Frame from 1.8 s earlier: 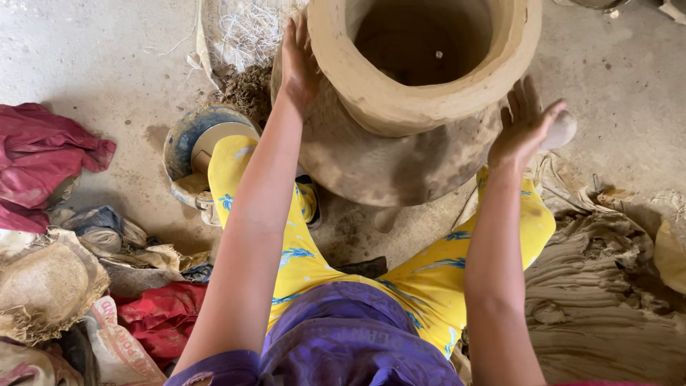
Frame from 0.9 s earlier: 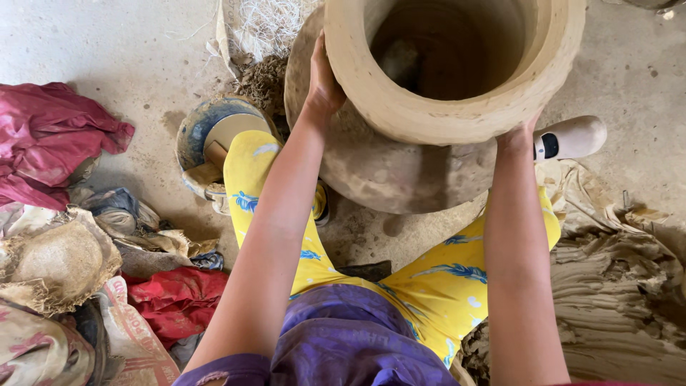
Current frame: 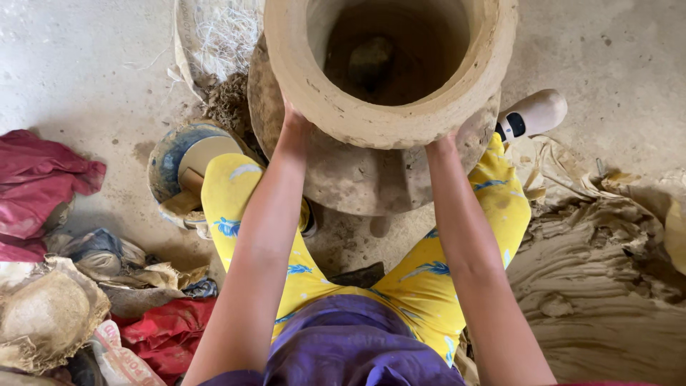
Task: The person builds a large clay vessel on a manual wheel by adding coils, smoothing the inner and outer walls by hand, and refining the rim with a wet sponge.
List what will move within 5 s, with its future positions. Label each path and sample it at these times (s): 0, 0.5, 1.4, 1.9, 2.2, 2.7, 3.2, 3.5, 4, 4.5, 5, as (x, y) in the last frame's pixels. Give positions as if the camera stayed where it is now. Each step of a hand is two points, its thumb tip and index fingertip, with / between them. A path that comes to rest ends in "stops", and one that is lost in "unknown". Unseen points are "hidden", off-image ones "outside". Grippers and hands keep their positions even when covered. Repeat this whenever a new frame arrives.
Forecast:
large clay vessel: (390, 59) (388, 51) (395, 53) (423, 40) (408, 40) (405, 45) (380, 44) (376, 31) (370, 43) (365, 29) (368, 35)
round pottery wheel: (373, 103) (371, 99) (368, 109) (362, 106) (358, 102) (371, 109) (372, 107) (378, 103) (374, 110) (383, 105) (382, 105)
left hand: (294, 71)/(299, 51) (281, 50)/(293, 39) (222, 25)/(244, 26) (223, 180)/(220, 186) (229, 174)/(227, 181) (156, 92)/(164, 109) outside/(261, 22) outside/(269, 48) outside/(262, 31) outside/(276, 40) outside/(274, 46)
right hand: (457, 83)/(448, 64) (456, 106)/(445, 85) (520, 83)/(533, 81) (488, 142)/(475, 134) (384, 220)/(385, 218) (490, 111)/(488, 118) (448, 175)/(449, 168) (469, 138)/(461, 156) (379, 218)/(375, 199) (390, 215)/(386, 194) (394, 216)/(388, 197)

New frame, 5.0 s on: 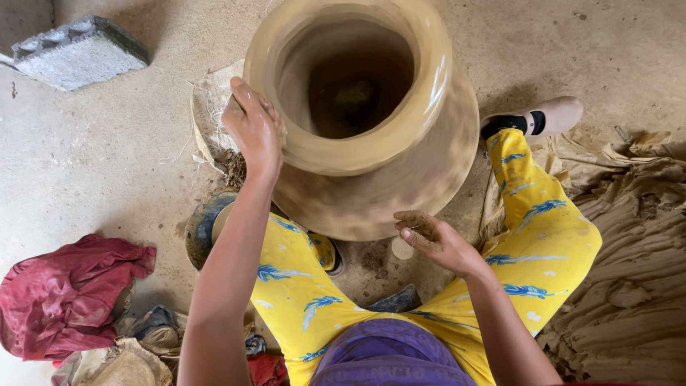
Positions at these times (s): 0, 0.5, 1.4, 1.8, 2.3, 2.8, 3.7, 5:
large clay vessel: (348, 84) (342, 78) (354, 102) (363, 97) (358, 97) (358, 87) (359, 95) (360, 94)
left hand: (235, 79)/(264, 113) (428, 152)/(430, 136) outside/(297, 39) (276, 16)/(281, 61) (275, 22)/(274, 57) (276, 21)/(273, 48) (283, 23)/(278, 53) (283, 30)/(267, 61)
right hand: (404, 235)/(397, 218) (411, 226)/(403, 209) (388, 247)/(395, 238) (473, 95)/(477, 108) (431, 179)/(430, 163) (436, 197)/(437, 208) (452, 165)/(460, 191) (442, 158)/(441, 144)

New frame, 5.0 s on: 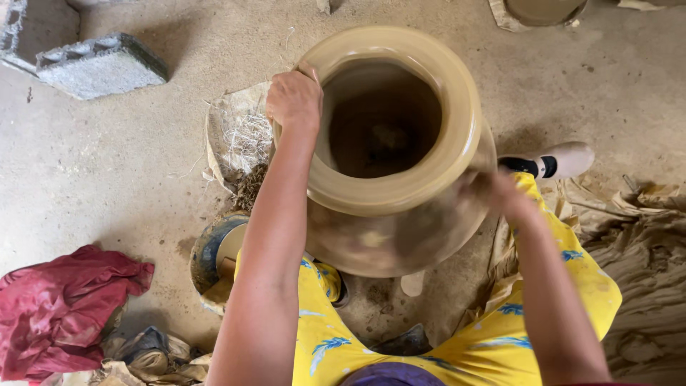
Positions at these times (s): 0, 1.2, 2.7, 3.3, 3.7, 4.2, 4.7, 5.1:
large clay vessel: (377, 122) (386, 121) (383, 115) (380, 116) (374, 125) (381, 121) (383, 109) (355, 131)
round pottery wheel: (388, 172) (394, 174) (393, 168) (398, 172) (388, 175) (396, 172) (382, 159) (346, 189)
left hand: (305, 60)/(286, 88) (319, 109)/(292, 86) (307, 105)/(287, 92) (307, 105)/(285, 84) (292, 97)/(286, 68) (297, 96)/(287, 69) (305, 89)/(285, 74) (297, 127)/(282, 127)
right hand: (460, 193)/(459, 177) (503, 93)/(511, 98) (421, 271)/(415, 258) (478, 206)/(487, 211) (466, 190)/(458, 173) (437, 259)/(436, 252) (408, 281)/(407, 262) (402, 300)/(400, 280)

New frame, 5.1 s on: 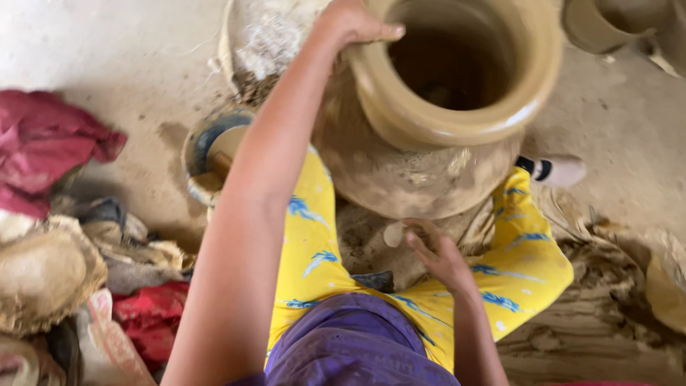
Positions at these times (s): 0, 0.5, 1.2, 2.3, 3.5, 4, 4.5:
large clay vessel: (450, 59) (514, 78) stops
round pottery wheel: (414, 113) (452, 118) stops
wet muddy sponge cloth: hidden hidden hidden hidden hidden (277, 155) (226, 100)
left hand: (377, 28)/(357, 20) (271, 95)/(282, 76) (290, 122)/(283, 97) (269, 123)/(269, 119) (287, 149)/(286, 153) (280, 127)/(280, 129) (220, 106)/(204, 106)
right hand: (407, 239)/(407, 222) (401, 239)/(405, 228) (394, 225)/(394, 212) (415, 228)/(416, 211) (414, 218)/(417, 203) (286, 104)/(282, 80) (226, 117)/(211, 77)

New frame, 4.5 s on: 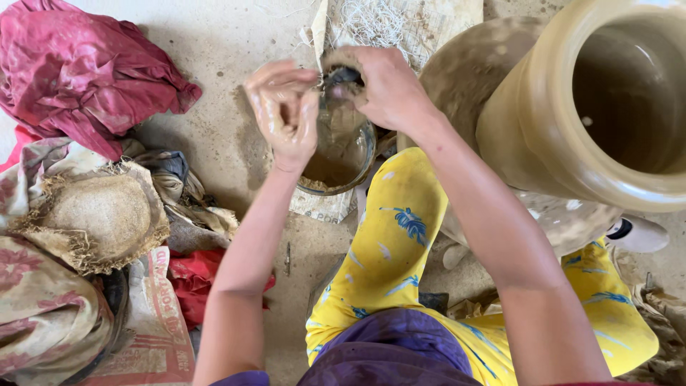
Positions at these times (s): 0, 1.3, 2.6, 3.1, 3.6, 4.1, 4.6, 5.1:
large clay vessel: (602, 107) (602, 107) (602, 107) (602, 107) (602, 107) (602, 107) (528, 103) (544, 105)
round pottery wheel: (517, 139) (517, 139) (517, 139) (517, 139) (517, 139) (517, 139) (480, 151) (480, 154)
wet muddy sponge cloth: (339, 84) (338, 91) (352, 97) (418, 65) (466, 26) (533, 18) (612, 3) (610, 9)
left hand: (330, 89)/(319, 85) (337, 141)/(343, 140) (345, 142)/(345, 141) (340, 126)/(338, 101) outside outside (590, 9)/outside (586, 16)/outside
right hand: (334, 101)/(330, 58) (337, 81)/(334, 59) (349, 85)/(347, 66) (437, 18)/outside outside outside (621, 156)/(628, 158) (454, 246)/(454, 261)

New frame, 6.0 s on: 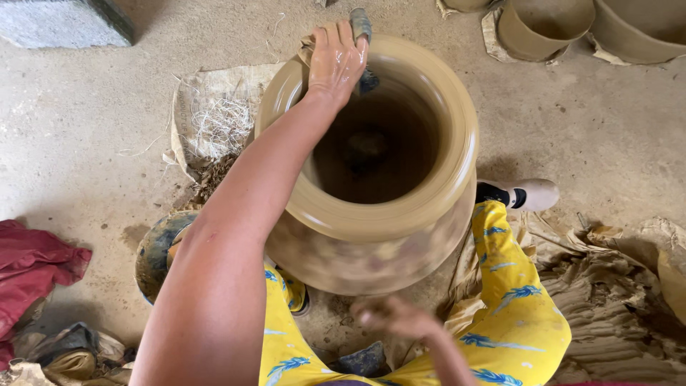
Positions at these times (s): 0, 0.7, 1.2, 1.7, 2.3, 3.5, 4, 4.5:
large clay vessel: (367, 139) (369, 131) (371, 134) (373, 132) (372, 136) (375, 127) stops
wet muddy sponge cloth: (357, 48) (338, 46) (336, 52) (334, 52) (326, 61) (323, 55) stops
left hand: (340, 64)/(345, 44) (325, 65)/(323, 41) (327, 71)/(323, 45) (319, 68)/(316, 44) (311, 70)/(308, 54) (308, 67)/(305, 47) (315, 70)/(309, 49) (310, 61)/(304, 44)
right hand: (362, 319)/(351, 305) (442, 228)/(457, 236) (461, 156)/(470, 135) (384, 291)/(378, 286) (472, 140)/(480, 141) (431, 245)/(436, 241) (473, 153)/(475, 139) (370, 297)/(375, 286)

